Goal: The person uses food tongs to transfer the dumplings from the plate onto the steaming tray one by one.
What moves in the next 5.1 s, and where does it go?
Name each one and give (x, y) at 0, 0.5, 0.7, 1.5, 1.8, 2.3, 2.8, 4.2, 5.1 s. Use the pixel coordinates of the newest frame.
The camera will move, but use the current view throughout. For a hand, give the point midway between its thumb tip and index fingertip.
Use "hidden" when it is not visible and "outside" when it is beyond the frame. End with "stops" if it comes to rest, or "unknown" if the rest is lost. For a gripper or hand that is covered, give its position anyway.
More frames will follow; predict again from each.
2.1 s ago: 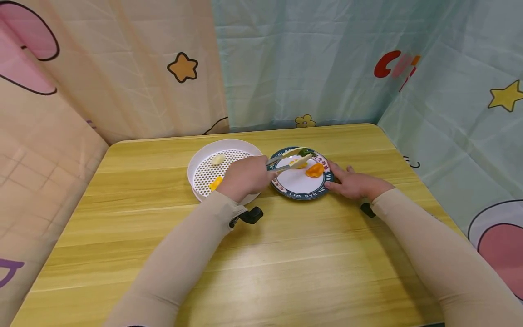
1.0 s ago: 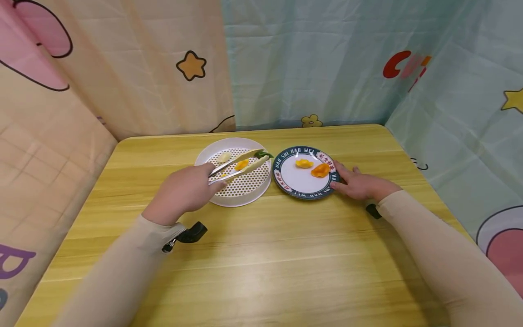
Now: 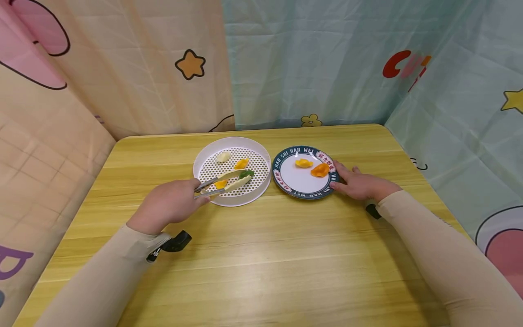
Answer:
metal food tongs with cream tips: (219, 184) (246, 178) (275, 181) (294, 180) (295, 179) (295, 176) (293, 174) (290, 175) (219, 176)
orange dumpling: (320, 170) (320, 170) (320, 170) (320, 170) (320, 170) (319, 167) (316, 164) (318, 162) (250, 153)
left hand: (201, 198) (229, 190) (257, 194) (278, 188) (279, 185) (278, 184) (279, 184) (274, 190) (203, 194)

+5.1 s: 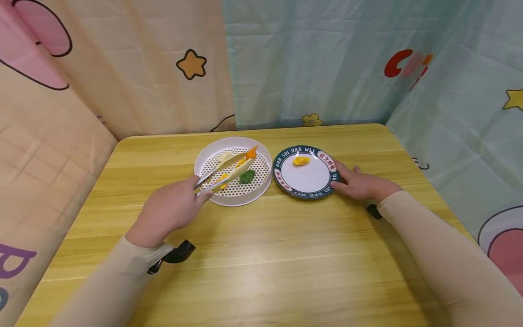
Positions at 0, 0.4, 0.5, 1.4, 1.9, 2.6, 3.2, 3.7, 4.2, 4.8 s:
metal food tongs with cream tips: (220, 176) (200, 175) (198, 175) (197, 175) (197, 175) (194, 169) (273, 167) (285, 168) stops
orange dumpling: (251, 153) (229, 155) (227, 156) (225, 162) (224, 164) stops
left hand: (204, 194) (183, 195) (181, 194) (178, 192) (178, 193) (179, 184) (259, 184) (275, 186) stops

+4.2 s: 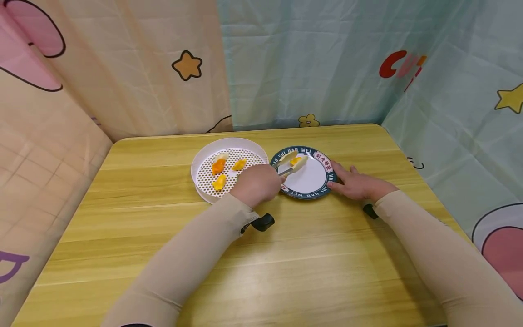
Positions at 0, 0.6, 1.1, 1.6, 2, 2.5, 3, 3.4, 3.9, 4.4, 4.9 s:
metal food tongs with cream tips: (285, 169) (283, 170) (284, 172) (287, 172) (288, 172) (288, 172) (286, 173) (284, 174) (267, 172) (222, 171) (215, 166)
yellow dumpling: (295, 162) (292, 161) (296, 160) (300, 160) (302, 162) (305, 162) (306, 160) (305, 161) (291, 156) (247, 150) (236, 148)
left hand: (276, 187) (274, 189) (275, 191) (274, 188) (275, 189) (275, 190) (274, 190) (271, 190) (251, 191) (207, 189) (202, 184)

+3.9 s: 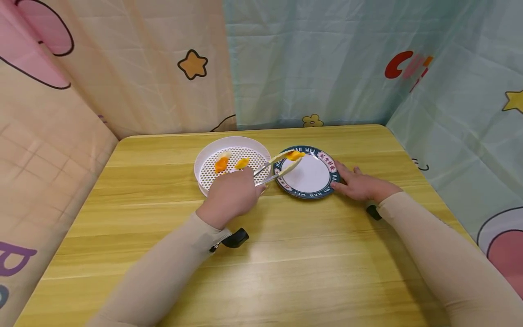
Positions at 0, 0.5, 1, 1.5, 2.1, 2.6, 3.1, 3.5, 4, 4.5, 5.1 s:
metal food tongs with cream tips: (270, 172) (225, 170) (219, 165) (220, 163) (223, 163) (222, 162) (226, 160) (272, 172) (293, 182) (292, 183) (288, 189)
yellow dumpling: (295, 155) (251, 149) (240, 147) (240, 147) (240, 150) stops
left hand: (254, 190) (210, 187) (205, 183) (204, 179) (207, 179) (206, 179) (212, 177) (256, 189) (281, 199) (279, 200) (276, 206)

